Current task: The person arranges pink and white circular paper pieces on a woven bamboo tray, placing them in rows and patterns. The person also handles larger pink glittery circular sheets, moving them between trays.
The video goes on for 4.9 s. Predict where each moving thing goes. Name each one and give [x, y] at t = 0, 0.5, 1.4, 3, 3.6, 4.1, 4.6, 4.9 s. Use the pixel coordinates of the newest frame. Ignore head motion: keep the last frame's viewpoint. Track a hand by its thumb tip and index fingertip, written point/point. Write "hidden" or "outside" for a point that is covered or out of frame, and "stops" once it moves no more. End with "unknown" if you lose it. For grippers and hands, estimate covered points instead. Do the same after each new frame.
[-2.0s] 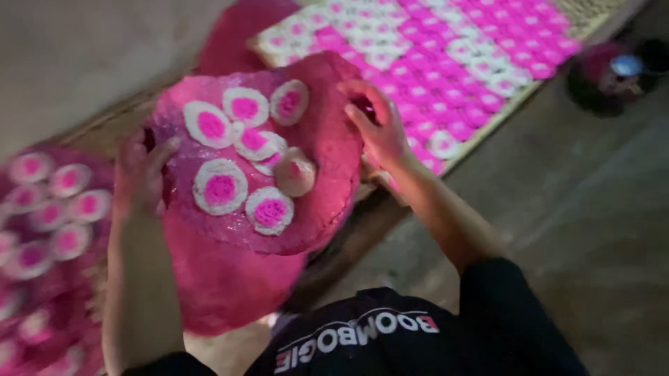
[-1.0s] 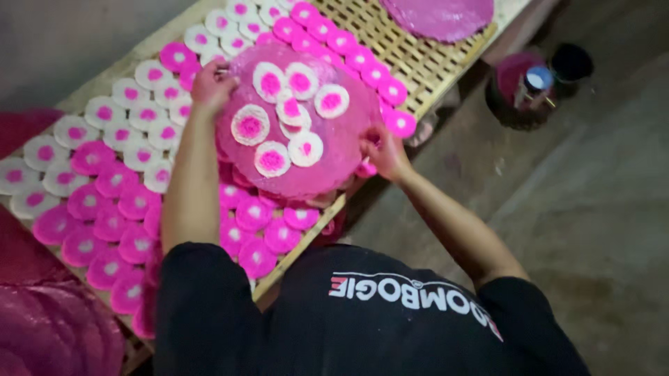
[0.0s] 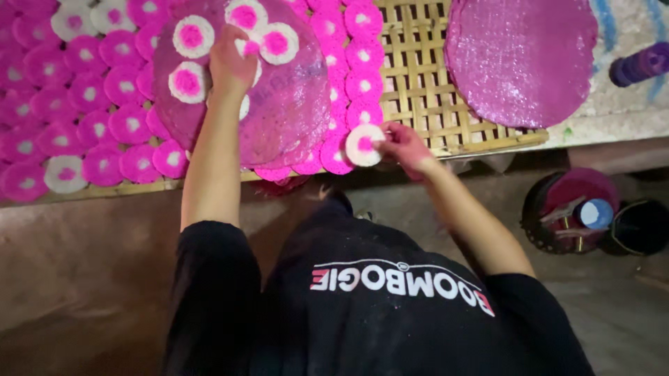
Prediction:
round pink glittery sheet: [521, 54] [521, 54] [521, 54] hidden outside stops
white disc with pink center: [193, 37] [193, 37] [193, 37] [193, 37] [193, 37] [322, 69] [346, 29] outside
white disc with pink center: [246, 16] [246, 16] [246, 16] [246, 16] [382, 21] outside outside outside
white disc with pink center: [247, 49] [361, 99] outside outside stops
white disc with pink center: [365, 145] [366, 164] [366, 164] hidden hidden hidden hidden hidden
left hand: [252, 53]/[243, 39] [350, 97]/[349, 54] [321, 83]/[316, 71] [359, 94]/[352, 85] [373, 34]/[362, 32] [322, 57]/[305, 52] [343, 36]/[338, 42] [414, 28]/[407, 14]
right hand: [376, 142]/[377, 134] [385, 112]/[380, 104] outside unknown

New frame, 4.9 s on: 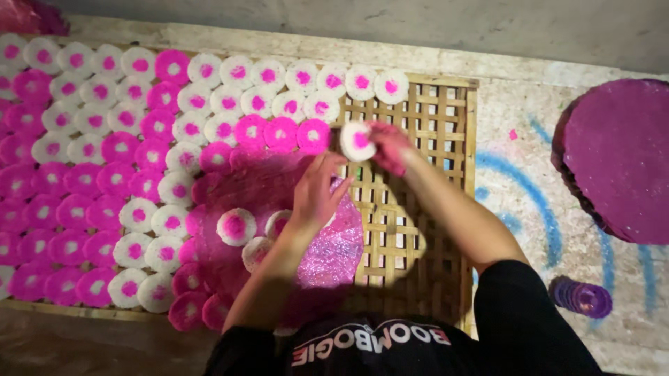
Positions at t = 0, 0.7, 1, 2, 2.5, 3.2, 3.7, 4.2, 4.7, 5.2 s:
white disc with pink center: [358, 140] [421, 98] [426, 94] stops
white disc with pink center: [327, 214] [324, 196] [380, 138] [456, 97] stops
white disc with pink center: [280, 225] [280, 225] [280, 225] [280, 225] [300, 216] [353, 141] [401, 107] [392, 101] [391, 113] [371, 129]
white disc with pink center: [236, 227] [236, 227] [236, 227] [254, 202] [368, 106] [354, 117] stops
white disc with pink center: [258, 254] [258, 254] [258, 254] [258, 254] [258, 254] [258, 254] [280, 250] [311, 187] [323, 183] [414, 116]
left hand: [348, 181]/[342, 168] [319, 195]/[315, 196] [341, 181]/[335, 168] [268, 203]/[261, 195] [299, 222]/[289, 204] [336, 192]/[324, 171] [278, 243]/[269, 234] [309, 189]/[304, 190] [324, 179]/[317, 177] [319, 271]/[318, 230]
right hand: [369, 132]/[363, 126] [405, 108]/[413, 98] [382, 138]/[383, 129] [377, 132]/[371, 136] [374, 103]/[376, 89] [361, 141]/[359, 134] [401, 109]/[410, 96] [395, 102]/[402, 89] [385, 121]/[395, 106] [420, 117]/[421, 101]

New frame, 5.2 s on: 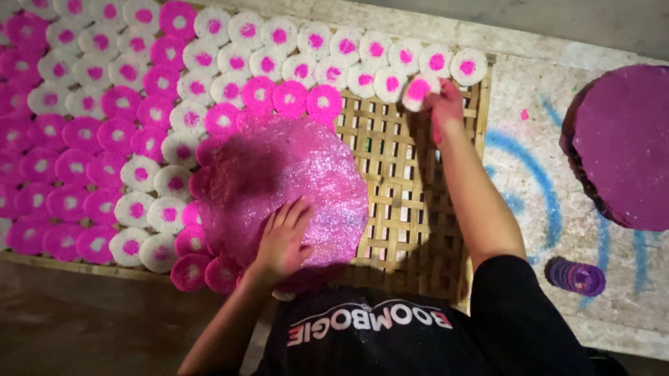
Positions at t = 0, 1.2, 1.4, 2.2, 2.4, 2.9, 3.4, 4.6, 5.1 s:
round pink glittery sheet: [284, 198] [284, 198] [284, 198] [455, 119] [494, 127] [610, 151] stops
white disc with pink center: hidden hidden hidden [286, 148] [286, 148] [319, 153] [450, 95] stops
white disc with pink center: hidden hidden hidden [254, 166] [254, 166] [254, 166] [254, 166] [274, 146] [277, 144]
white disc with pink center: hidden hidden hidden [314, 202] [314, 202] [314, 202] [340, 197] [357, 102] [344, 102]
left hand: [313, 246]/[314, 206] [303, 259]/[302, 235] [303, 257]/[302, 234] [291, 220]/[297, 213] [272, 169]/[273, 159] [320, 166]/[317, 156] [337, 199]/[340, 183] [264, 152]/[258, 134] [281, 144]/[276, 135]
right hand: [424, 98]/[427, 81] [426, 96]/[435, 89] [396, 117]/[401, 104] [562, 117]/[570, 106] unknown

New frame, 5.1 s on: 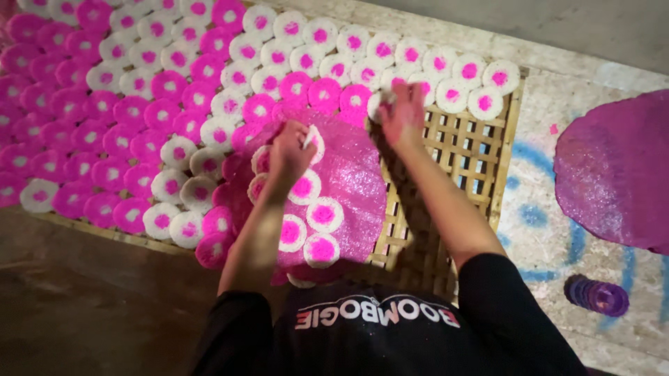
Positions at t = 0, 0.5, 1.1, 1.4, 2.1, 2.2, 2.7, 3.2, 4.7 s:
round pink glittery sheet: [308, 193] [308, 193] [308, 193] [308, 193] [308, 193] [308, 193] [308, 193] [308, 193] [258, 219]
white disc with pink center: [311, 143] [410, 117] [406, 113] stops
white disc with pink center: [263, 160] [270, 166] [340, 150] [439, 131] [434, 121] stops
white disc with pink center: [258, 189] [258, 189] [258, 189] [258, 189] [258, 189] [258, 189] [265, 201] [373, 179] [456, 151]
white disc with pink center: [303, 187] [303, 187] [303, 187] [308, 192] [342, 179] [366, 184] [463, 131] [462, 124] [462, 124]
white disc with pink center: [324, 215] [324, 215] [324, 215] [324, 215] [324, 215] [324, 215] [324, 215] [324, 215] [363, 231]
left hand: [313, 143]/[308, 133] [273, 162]/[263, 147] [346, 159]/[345, 138] [313, 180]/[318, 162] [344, 190]/[341, 191] [362, 196]/[358, 188] [264, 194]/[254, 185] [369, 186]/[364, 175] [254, 166]/[258, 154]
right hand: [378, 107]/[386, 97] [413, 116]/[415, 101] [386, 144]/[380, 138] [440, 134]/[448, 117] [394, 155]/[378, 164] [380, 172]/[367, 169] [464, 135]/[473, 121] [422, 160]/[406, 161] [376, 222]/[379, 206]

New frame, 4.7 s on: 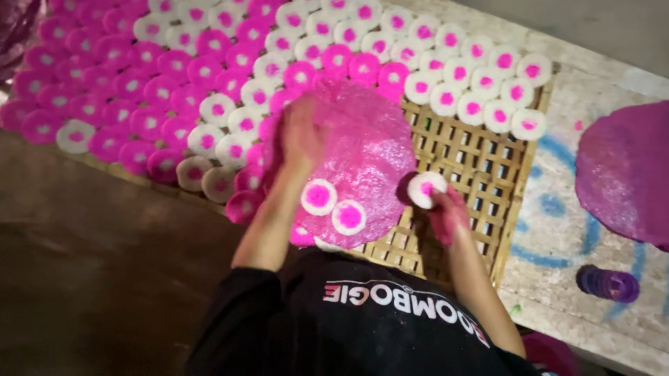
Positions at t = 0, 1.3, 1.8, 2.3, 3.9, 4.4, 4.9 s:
round pink glittery sheet: [340, 162] [278, 133] [278, 133] [278, 133] [520, 105] [668, 138] [663, 172]
white disc with pink center: [426, 189] [404, 107] stops
white disc with pink center: [348, 217] [321, 186] [377, 172] [404, 134] [412, 141] stops
white disc with pink center: [319, 196] [319, 196] [319, 196] [284, 180] [404, 171] stops
left hand: [331, 118]/[332, 109] [309, 181]/[307, 166] [336, 194]/[330, 173] [280, 175]/[273, 166] [357, 138]/[357, 127] [368, 112]/[362, 104] [352, 120]/[351, 111]
right hand: [430, 189]/[430, 177] [406, 115]/[418, 100] [386, 176]/[385, 165] [406, 134]/[416, 122] [598, 150]/[597, 147] outside unknown

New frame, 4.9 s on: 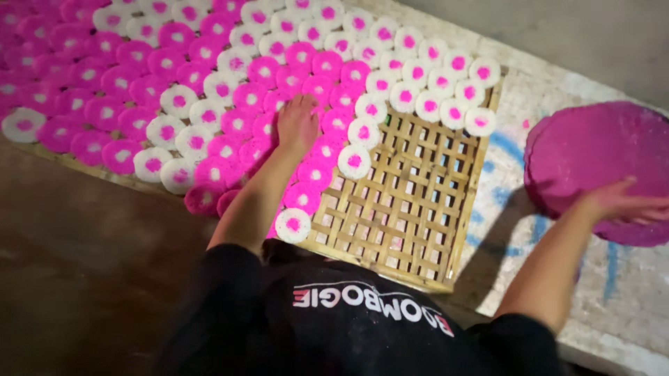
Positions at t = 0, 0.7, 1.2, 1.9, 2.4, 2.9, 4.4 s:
left hand: [317, 116]/[315, 107] [140, 257]/[134, 246] [42, 247]/[31, 232] outside outside outside outside

